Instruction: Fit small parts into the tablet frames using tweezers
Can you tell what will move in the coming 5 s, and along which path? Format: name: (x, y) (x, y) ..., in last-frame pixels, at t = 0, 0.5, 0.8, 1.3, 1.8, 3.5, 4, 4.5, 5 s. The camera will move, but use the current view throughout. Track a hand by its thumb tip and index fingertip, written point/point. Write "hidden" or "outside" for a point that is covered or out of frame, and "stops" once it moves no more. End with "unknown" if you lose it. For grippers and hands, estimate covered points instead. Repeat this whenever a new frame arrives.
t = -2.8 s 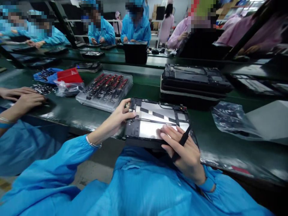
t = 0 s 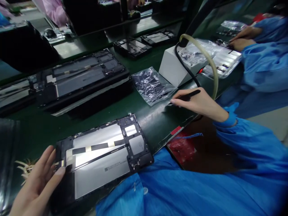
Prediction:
black tweezers: (185, 97) (183, 93) (178, 92) (177, 96) (177, 94) outside (238, 128) (103, 112) (102, 120)
black tablet frame with silver panel: (100, 163) (108, 162) (108, 162) (108, 162) (108, 162) (108, 162) (108, 162) (116, 153) (118, 159)
right hand: (171, 101)/(172, 102) (172, 97)/(170, 93) (169, 96)/(168, 93) (169, 98)/(166, 96) (169, 97)/(167, 95) outside unknown

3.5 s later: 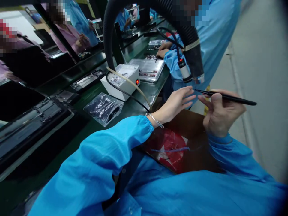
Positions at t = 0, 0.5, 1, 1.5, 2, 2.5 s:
black tweezers: (226, 97) (139, 127) (28, 165) (45, 169) (43, 169) (43, 171)
black tablet frame with silver panel: (73, 210) (73, 210) (76, 197) (74, 207) (69, 211) (64, 215)
left hand: (188, 86)/(194, 86) (110, 129)/(121, 113) (39, 200)/(50, 182) (36, 209)/(52, 198) stops

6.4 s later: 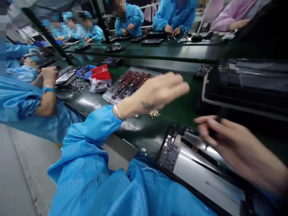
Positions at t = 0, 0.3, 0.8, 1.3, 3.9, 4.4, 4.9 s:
black tweezers: hidden (213, 120) (210, 125) (208, 131) hidden hidden (263, 120)
thin black flex cable: hidden (195, 125) (193, 122) (187, 124) (146, 148) (173, 136) (219, 114)
beige adhesive backing strip: hidden (198, 113) (194, 111) (185, 114) hidden hidden hidden
left hand: (178, 93)/(179, 94) (196, 147)/(199, 144) (193, 122)/(186, 121) (177, 117)/(174, 119) (143, 153)/(145, 152) (155, 154)/(159, 148) (217, 118)/(208, 120)

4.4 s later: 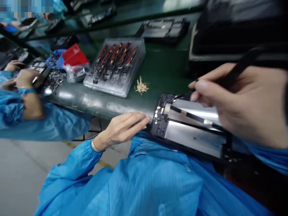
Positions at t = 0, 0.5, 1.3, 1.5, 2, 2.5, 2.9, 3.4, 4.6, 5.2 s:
black tweezers: hidden (253, 55) (257, 117) (261, 117) (255, 114) (255, 113) (262, 112) (250, 113) (249, 171) (213, 144)
black tablet frame with silver panel: (194, 126) (194, 126) (194, 126) (194, 126) (194, 126) (194, 126) (194, 126) (194, 126) (185, 125) (187, 119)
thin black flex cable: (161, 103) (205, 65) (212, 107) (216, 108) (214, 108) (215, 108) (217, 108) (216, 108) (234, 105) (246, 100)
left hand: (147, 124)/(149, 118) (202, 69)/(195, 76) (192, 103)/(188, 106) (195, 102)/(193, 104) (195, 110)/(200, 106) (196, 110)/(200, 107) (195, 108)/(199, 106) (192, 106)/(206, 104) (212, 95)/(206, 98) (242, 96)/(220, 93)

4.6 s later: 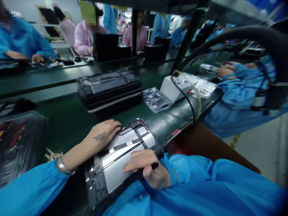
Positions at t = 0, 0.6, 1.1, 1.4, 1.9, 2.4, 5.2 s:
black tweezers: (152, 166) (136, 164) (174, 120) (160, 120) (154, 119) (141, 143) (191, 94)
black tablet frame with silver panel: (122, 159) (117, 157) (141, 89) (131, 113) (130, 124) (117, 146) hidden
left hand: (120, 127)/(121, 128) (122, 127)/(118, 128) (99, 115)/(99, 120) (101, 117)/(99, 132) (105, 118)/(102, 132) (105, 126)/(104, 118) unknown
right hand: (142, 174)/(118, 172) (131, 180)/(118, 176) (152, 115)/(156, 112) (146, 117)/(140, 112) (140, 120)/(136, 114) (139, 156)/(116, 166) (196, 89)/(179, 86)

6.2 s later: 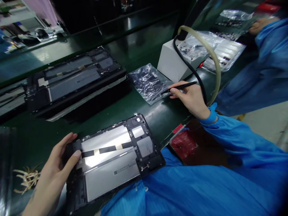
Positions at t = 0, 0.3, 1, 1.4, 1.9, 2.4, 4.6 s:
black tweezers: (180, 88) (181, 87) (182, 87) outside outside (97, 123) hidden
black tablet frame with silver panel: (112, 160) (112, 160) (116, 154) (116, 154) (116, 154) (139, 140) (129, 140)
left hand: (80, 145)/(73, 132) (81, 146)/(75, 133) (78, 143)/(74, 124) (287, 101)/outside (231, 112)/(236, 104) (88, 148)/(94, 141) outside
right hand: (169, 89)/(168, 88) (171, 88)/(171, 87) (173, 90)/(172, 89) outside outside (88, 133)/(97, 131) unknown

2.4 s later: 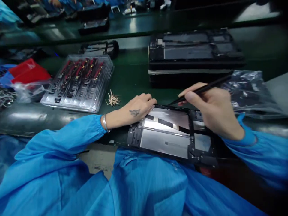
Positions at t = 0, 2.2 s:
black tablet frame with silver panel: (170, 133) (174, 126)
left hand: (153, 107)/(154, 106) (87, 62)/(90, 59)

